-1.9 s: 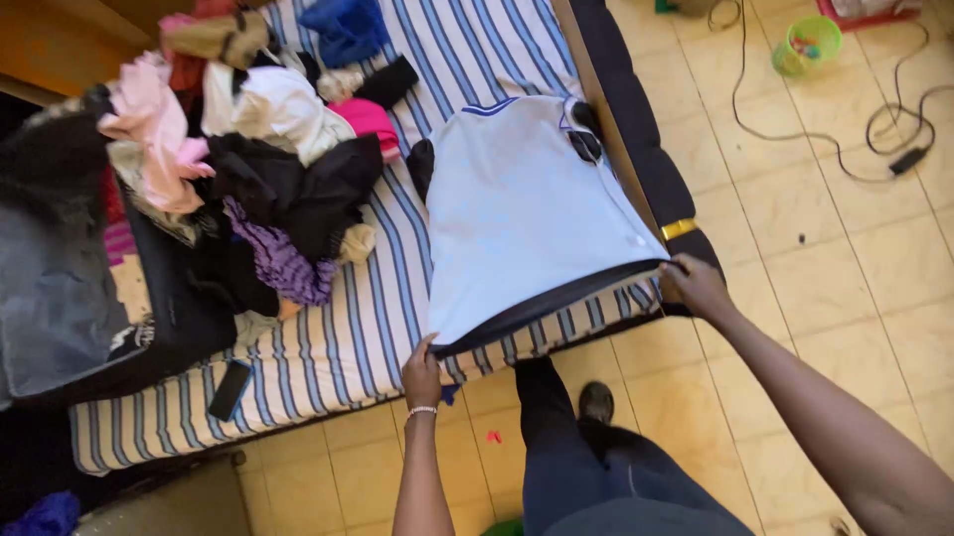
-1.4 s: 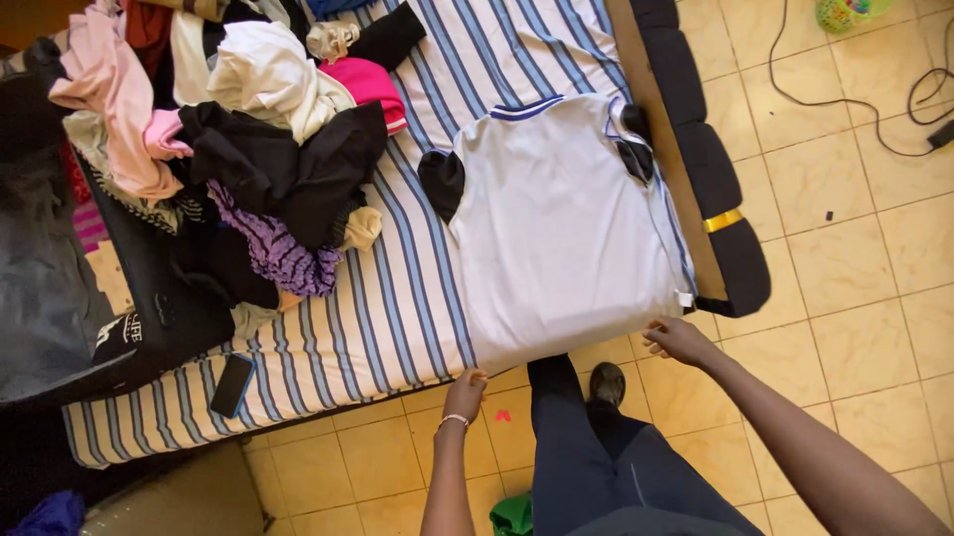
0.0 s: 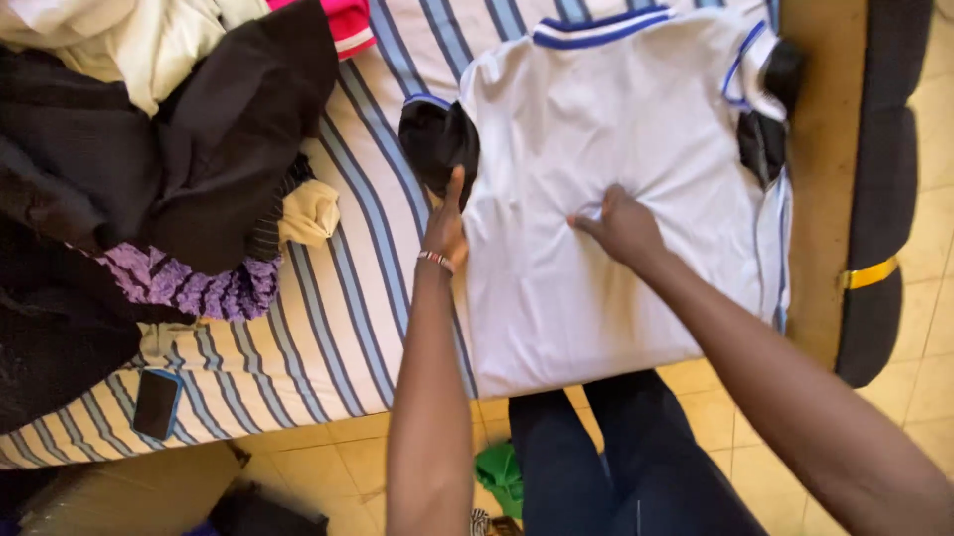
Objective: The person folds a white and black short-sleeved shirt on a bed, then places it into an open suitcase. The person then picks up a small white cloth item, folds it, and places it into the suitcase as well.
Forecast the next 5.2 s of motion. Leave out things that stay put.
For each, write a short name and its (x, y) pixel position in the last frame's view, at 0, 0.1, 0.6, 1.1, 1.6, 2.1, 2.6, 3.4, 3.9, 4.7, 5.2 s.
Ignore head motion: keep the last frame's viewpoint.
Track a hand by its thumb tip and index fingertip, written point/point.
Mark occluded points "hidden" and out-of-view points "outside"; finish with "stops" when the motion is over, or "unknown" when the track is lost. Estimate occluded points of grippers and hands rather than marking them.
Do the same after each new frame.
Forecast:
white and black short-sleeved shirt: (614, 201) (619, 199) (612, 198) (612, 192) (613, 193) (612, 198) (601, 184) (529, 160) (545, 175) (543, 209) (584, 266)
left hand: (454, 178)/(472, 187) (458, 157)/(474, 155) (364, 185)/(365, 173) (392, 213)/(394, 205) (412, 232)/(408, 236) (380, 242)/(363, 230) (400, 176)/(371, 155) (307, 190)/(279, 201) (453, 293)/(415, 279) (470, 361)/(454, 368) (467, 423)/(455, 417)
right hand: (571, 221)/(609, 210) (572, 219)/(612, 203) (577, 220)/(619, 202) (577, 218)/(622, 204) (578, 220)/(621, 206) (578, 221)/(619, 209) (543, 75)/(553, 41) (387, 24)/outside (639, 226)/(635, 220) (713, 336)/(740, 333) (761, 368)/(769, 369)

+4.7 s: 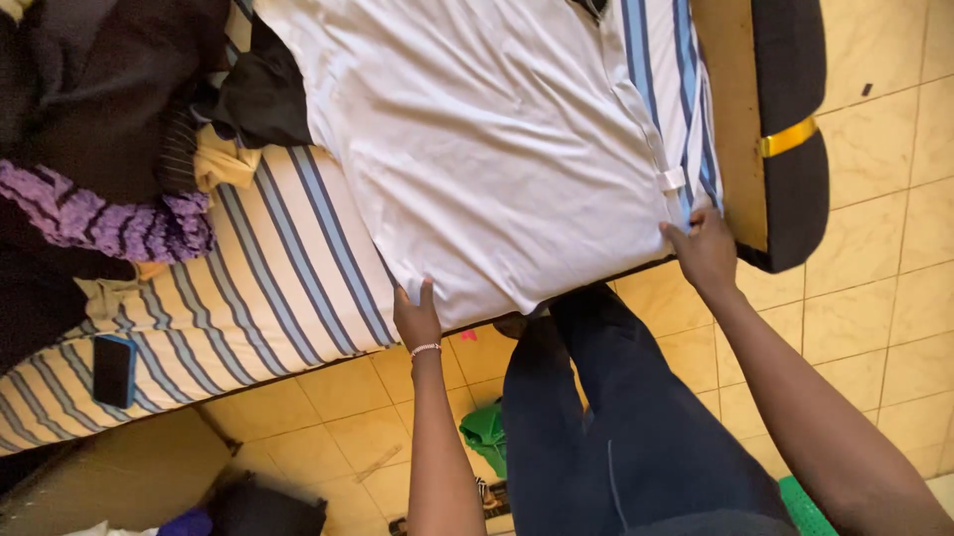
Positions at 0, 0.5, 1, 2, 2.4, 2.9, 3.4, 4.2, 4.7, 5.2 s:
white and black short-sleeved shirt: (484, 112) (524, 150) (494, 117) (465, 53) (494, 52) (518, 31) (515, 26) (491, 51) (468, 56) (483, 46)
left hand: (427, 278)/(414, 290) (429, 339)/(420, 340) (454, 332)/(449, 330) outside outside outside outside outside outside outside
right hand: (666, 228)/(693, 222) (712, 245)/(721, 249) (667, 272)/(673, 257) outside outside outside outside outside outside (638, 38)/(648, 51)

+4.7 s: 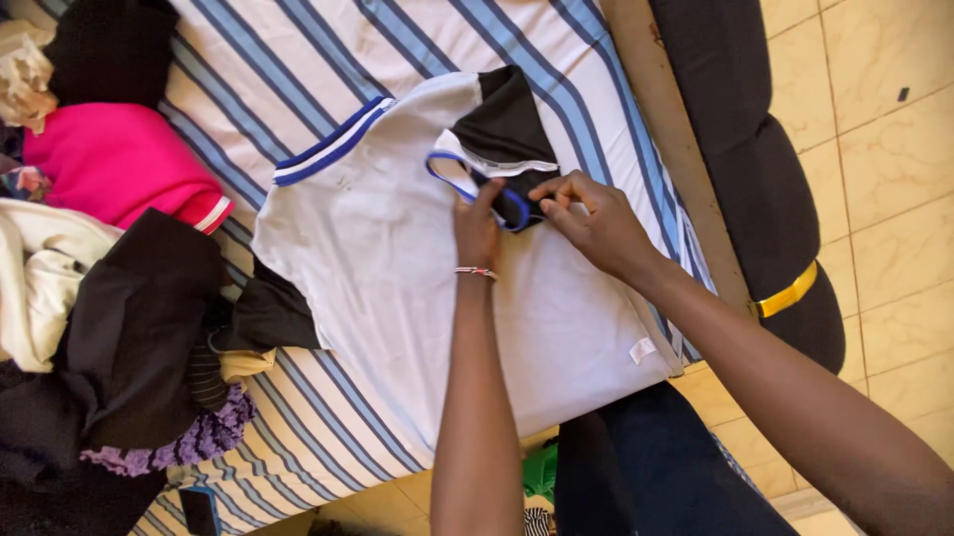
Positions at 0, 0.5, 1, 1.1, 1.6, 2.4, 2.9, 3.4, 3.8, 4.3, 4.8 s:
white and black short-sleeved shirt: (455, 268) (466, 269) (476, 277) (483, 271) (492, 254) (497, 256) (494, 247) (395, 308) (408, 295) (408, 288) (425, 284)
left hand: (496, 178)/(491, 168) (511, 117)/(483, 78) (514, 77)/(510, 68) (528, 65)/(523, 56) (557, 118)/(552, 93) (529, 331)/(530, 324) (277, 348)/(281, 338) (303, 331)/(293, 317) (265, 317)/(251, 316) (202, 308)/(209, 292) (253, 308)/(238, 298)
right hand: (545, 206)/(563, 207) (617, 248)/(631, 250) (633, 294)/(640, 293) (638, 290)/(642, 292) (647, 323)/(660, 313) (626, 374)/(630, 364) (345, 302)/(354, 291) (239, 350)/(257, 320) (249, 347)/(254, 336) (237, 400)/(232, 373) (242, 287)/(250, 255)

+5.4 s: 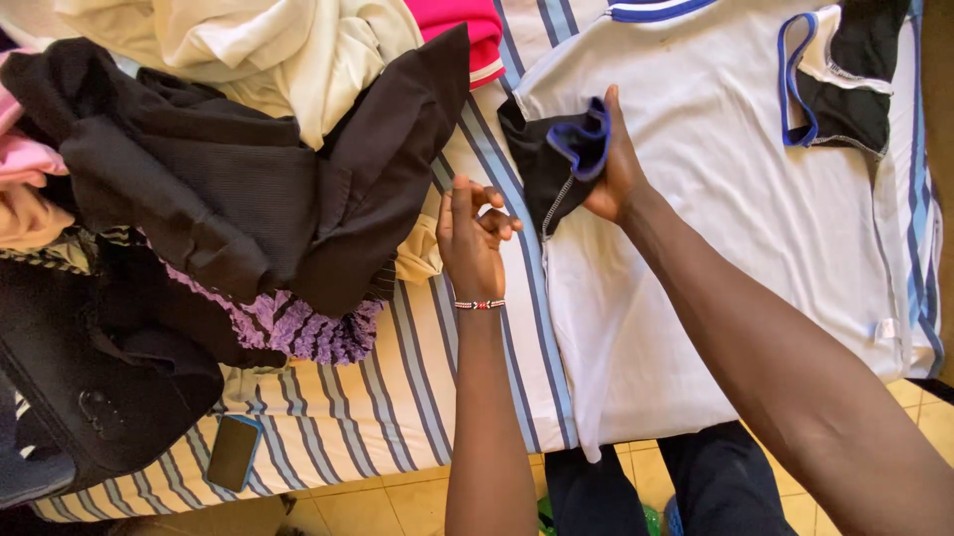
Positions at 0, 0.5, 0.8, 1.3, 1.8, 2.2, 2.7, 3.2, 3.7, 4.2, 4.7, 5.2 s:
white and black short-sleeved shirt: (708, 208) (720, 204) (728, 203) (736, 198) (731, 204) (722, 208) (714, 207) (722, 216) (678, 237) (679, 252) (683, 261) (696, 241)
left hand: (460, 181)/(480, 193) (523, 130)/(527, 119) (552, 105)/(559, 91) (531, 95)/(520, 86) (535, 112)/(530, 94) (576, 156)/(558, 109) (582, 222)/(561, 174) (583, 231)/(564, 180) (539, 407)/(535, 372) (496, 334)/(500, 337) (460, 322)/(466, 329) (471, 168)/(475, 168)
right hand: (617, 89)/(548, 121) (653, 95)/(640, 96) (586, 153)/(601, 127) (588, 179)/(595, 171) (592, 189)/(581, 194) (619, 229)/(607, 223) (622, 297)/(608, 297) (638, 301)/(619, 307) (622, 333)/(613, 339) (568, 406)/(582, 411) (545, 427)/(562, 431) (561, 405)/(571, 404)

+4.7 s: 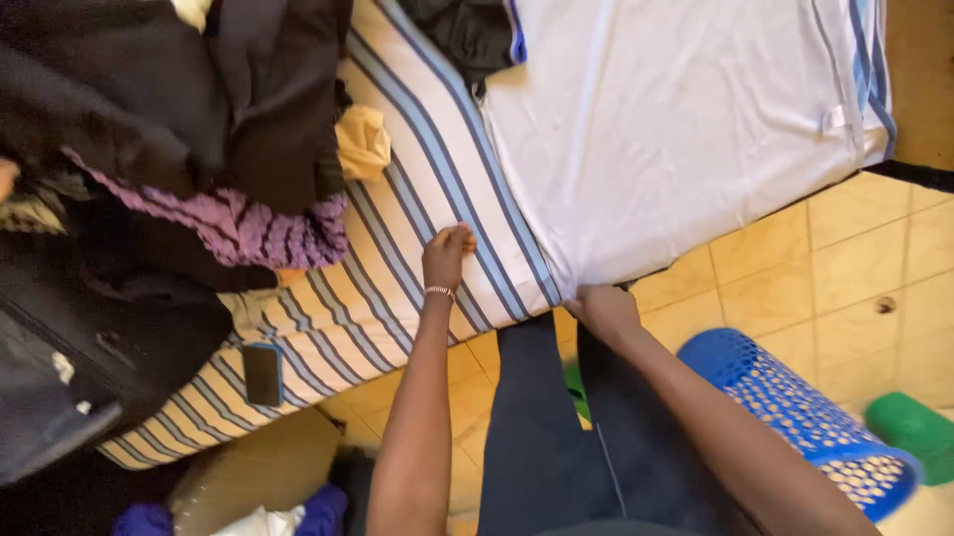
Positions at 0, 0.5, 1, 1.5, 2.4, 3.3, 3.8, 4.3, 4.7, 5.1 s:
white and black short-sleeved shirt: (663, 97) (674, 72) (670, 55) (664, 50) (703, 111) (669, 122) (679, 67) (648, 36) (668, 19) (651, 14)
left hand: (461, 222)/(471, 230) (428, 61)/(434, 63) outside/(416, 7) outside (644, 290)/(627, 281) (564, 172)/(536, 195) (566, 224)/(553, 232) (640, 117)/(637, 126) outside outside
right hand: (565, 301)/(583, 302) (576, 276)/(585, 275) (574, 278)/(583, 278) (602, 244)/(613, 245) (619, 239)/(632, 238) (668, 290)/(675, 276) (625, 203)/(620, 196) (701, 112)/(693, 111) (820, 18)/outside (800, 44)/(805, 38)

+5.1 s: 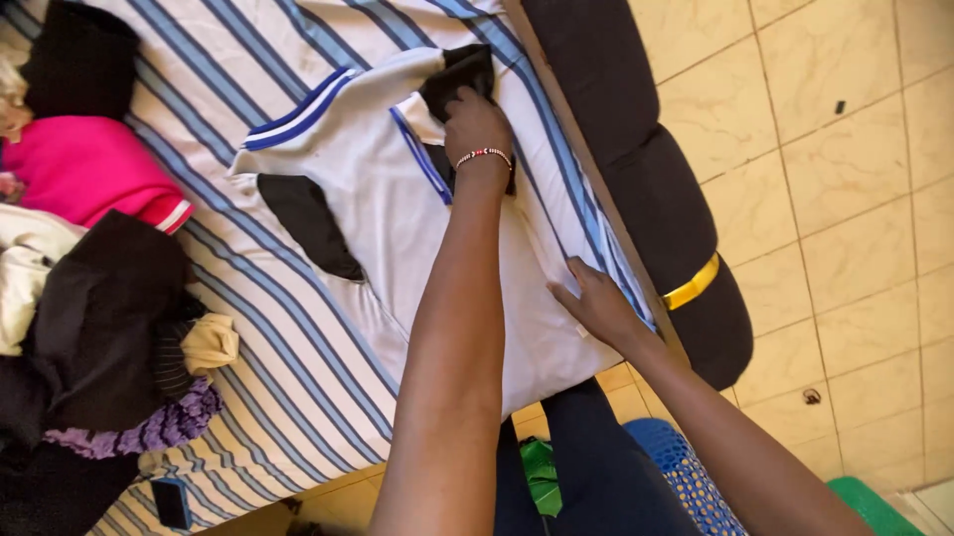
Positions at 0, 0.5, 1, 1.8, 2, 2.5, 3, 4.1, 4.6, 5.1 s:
white and black short-sleeved shirt: (440, 246) (433, 265) (410, 258) (448, 276) (454, 285) (432, 265) (423, 257) (411, 245) (416, 255) (435, 280)
left hand: (492, 104)/(468, 105) (412, 150)/(416, 154) (465, 243)/(466, 253) (538, 327)/(539, 327) (555, 367)/(551, 362) (552, 409)/(546, 401) (461, 259)/(463, 256) (386, 59)/(332, 35) (473, 163)/(428, 117) (398, 402)/(402, 393)
right hand: (551, 285)/(566, 270) (540, 322)/(550, 302) (540, 343)/(545, 318) (575, 421)/(574, 390) (560, 478)/(551, 437) (571, 420)/(580, 379) (522, 335)/(521, 310) (465, 261)/(478, 255) (472, 260)/(485, 258) (571, 309)/(572, 319)

